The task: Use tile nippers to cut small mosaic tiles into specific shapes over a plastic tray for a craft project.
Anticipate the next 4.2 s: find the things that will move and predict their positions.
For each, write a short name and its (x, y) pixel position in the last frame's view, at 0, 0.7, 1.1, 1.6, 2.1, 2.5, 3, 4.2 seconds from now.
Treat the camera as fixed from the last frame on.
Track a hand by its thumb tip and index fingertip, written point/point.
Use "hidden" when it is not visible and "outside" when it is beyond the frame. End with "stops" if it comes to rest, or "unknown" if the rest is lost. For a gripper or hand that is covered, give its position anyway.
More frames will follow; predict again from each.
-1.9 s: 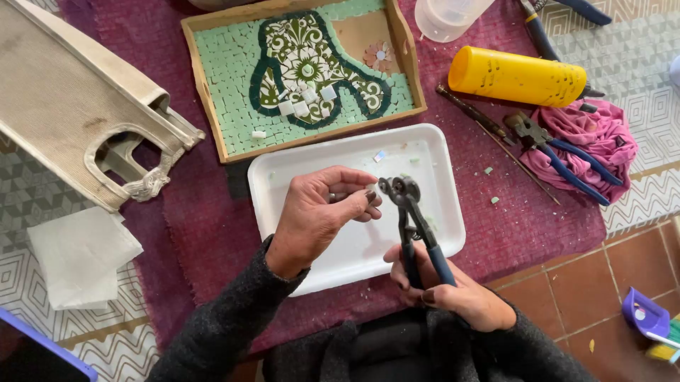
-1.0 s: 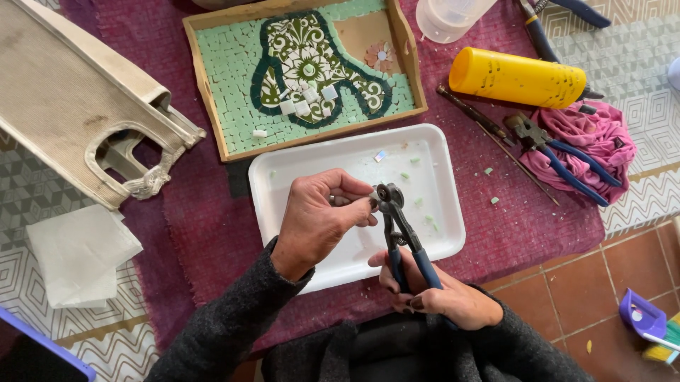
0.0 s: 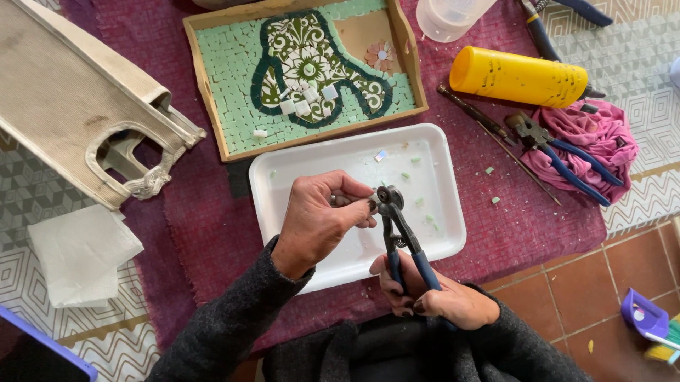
right hand: (431, 311)/(376, 270) (430, 311)/(387, 283) (427, 310)/(384, 283) (435, 317)/(374, 276) (436, 315)/(388, 285) (433, 313)/(389, 284) (429, 306)/(391, 281) (425, 316)/(374, 272)

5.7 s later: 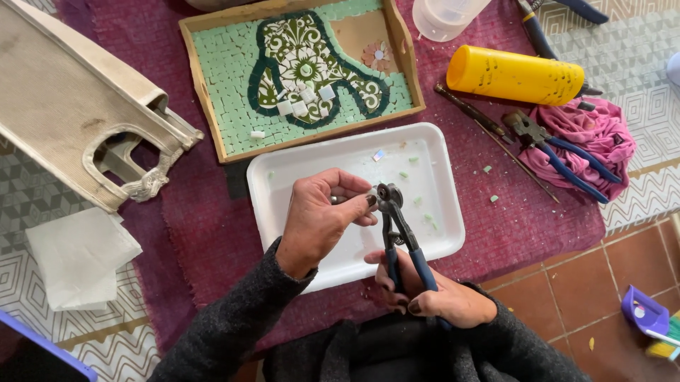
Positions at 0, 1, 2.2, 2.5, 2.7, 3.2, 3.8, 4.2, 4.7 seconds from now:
right hand: (424, 311)/(368, 260) (414, 310)/(366, 264) (419, 310)/(367, 263) (421, 309)/(370, 264) (419, 305)/(374, 266) (420, 310)/(367, 262) (409, 296)/(375, 267) (429, 298)/(384, 264) (436, 300)/(388, 263)

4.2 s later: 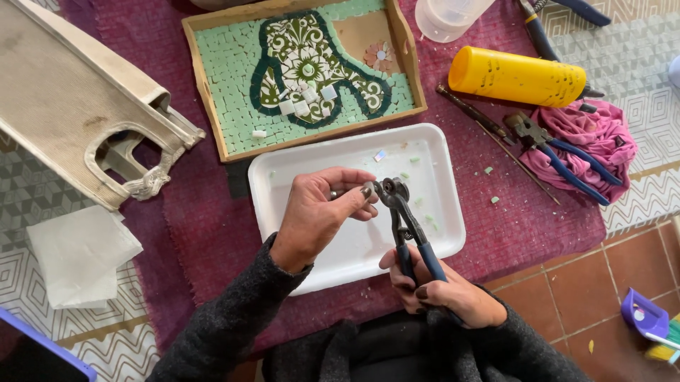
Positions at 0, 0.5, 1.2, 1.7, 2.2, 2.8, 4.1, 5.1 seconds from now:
left hand: (366, 197)/(374, 182) (359, 199)/(366, 195) (355, 200)/(371, 193) (368, 202)/(374, 200) (368, 206)/(369, 192) (371, 208)/(368, 198) (371, 207)/(368, 197) (376, 210)/(372, 201)
right hand: (430, 298)/(384, 264) (437, 300)/(389, 262) (435, 297)/(392, 262) (435, 298)/(392, 263) (434, 302)/(391, 267) (427, 306)/(379, 265) (423, 304)/(390, 271) (426, 312)/(377, 271)

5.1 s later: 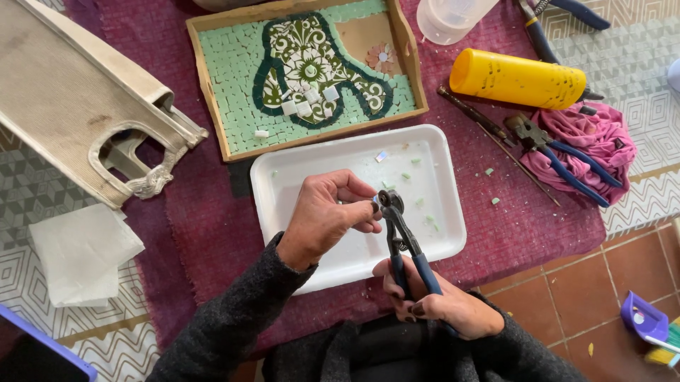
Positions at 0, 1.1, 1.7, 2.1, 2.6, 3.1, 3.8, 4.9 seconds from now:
wheeled tile nippers with blue handles: (403, 243) (401, 245) (403, 245) (402, 244) (408, 236) (419, 241) (410, 247) (405, 247)
left hand: (378, 211)/(374, 202) (382, 210)/(375, 203) (383, 210)/(375, 205) (384, 210)/(376, 203) (370, 205)/(375, 194) (365, 203)/(373, 188) (362, 211)/(378, 205) (365, 210)/(377, 204)
right hand: (427, 314)/(378, 272) (421, 311)/(386, 283) (425, 315)/(387, 283) (419, 312)/(389, 283) (420, 303)/(399, 278) (441, 311)/(394, 280) (439, 313)/(394, 279) (433, 312)/(386, 275)

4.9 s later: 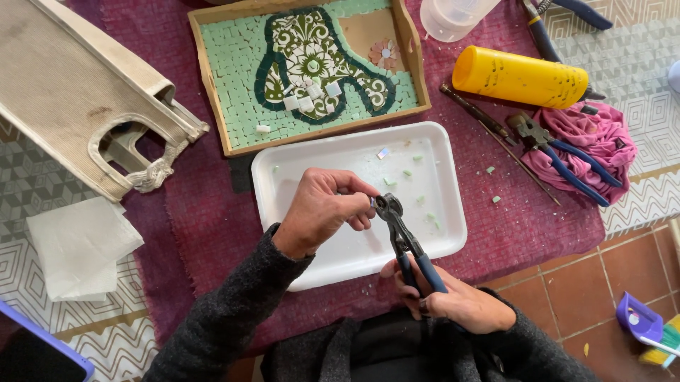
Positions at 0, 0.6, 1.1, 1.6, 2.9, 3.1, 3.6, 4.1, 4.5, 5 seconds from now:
wheeled tile nippers with blue handles: (406, 243) (404, 241) (405, 244) (405, 244) (444, 221) (482, 181) (457, 169) stops
small pale mosaic tile: (374, 201) (372, 199) (372, 199) (374, 200) (376, 198) (383, 208) (387, 216) (393, 219) stops
left hand: (367, 205)/(379, 199) (365, 202)/(377, 197) (365, 202)/(369, 194) (368, 204)/(371, 197) (367, 205)/(376, 198) (374, 215)/(377, 209) (376, 219)/(385, 212) (382, 222)/(388, 215) (386, 222)/(389, 216) (390, 219)/(391, 213)
right hand: (434, 309)/(386, 272) (423, 301)/(400, 285) (430, 312)/(385, 282) (432, 312)/(382, 276) (441, 290)/(418, 263) (421, 238)/(430, 209) (391, 218)/(413, 195) (401, 221)/(418, 196) (405, 221)/(417, 195) (408, 216)/(415, 191)

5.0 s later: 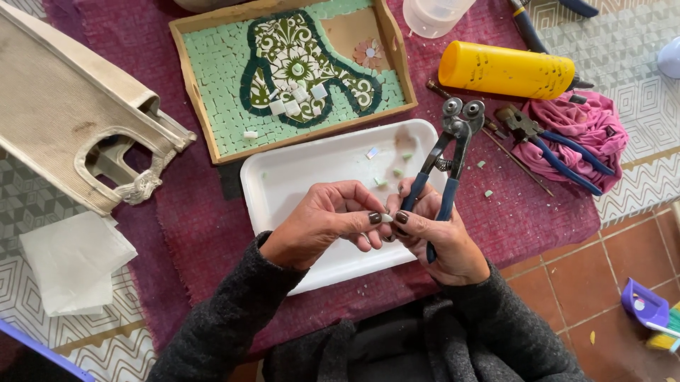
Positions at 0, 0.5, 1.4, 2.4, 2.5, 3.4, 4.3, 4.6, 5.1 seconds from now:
wheeled tile nippers with blue handles: (445, 166) (454, 164) (505, 164) (404, 243) (400, 245) (398, 243) (398, 242) (399, 243) (409, 236)
small pale mosaic tile: (387, 218) (381, 207) (366, 194) (367, 204) (366, 207) (364, 206) (364, 205) (363, 206) (364, 198)
left hand: (380, 218)/(381, 212) (374, 206)/(377, 200) (362, 199)/(366, 189) (356, 209)/(360, 200) (355, 211)/(360, 203) (355, 211)/(360, 204) (354, 209)/(359, 204) (356, 209)/(360, 204) (359, 206)/(369, 192)
right hand: (398, 214)/(405, 189) (402, 214)/(412, 187) (419, 199)/(446, 177) (432, 302)/(385, 276) (426, 306)/(381, 276) (426, 307)/(379, 275) (428, 309)/(376, 267) (430, 305)/(381, 273) (435, 299)/(384, 265)

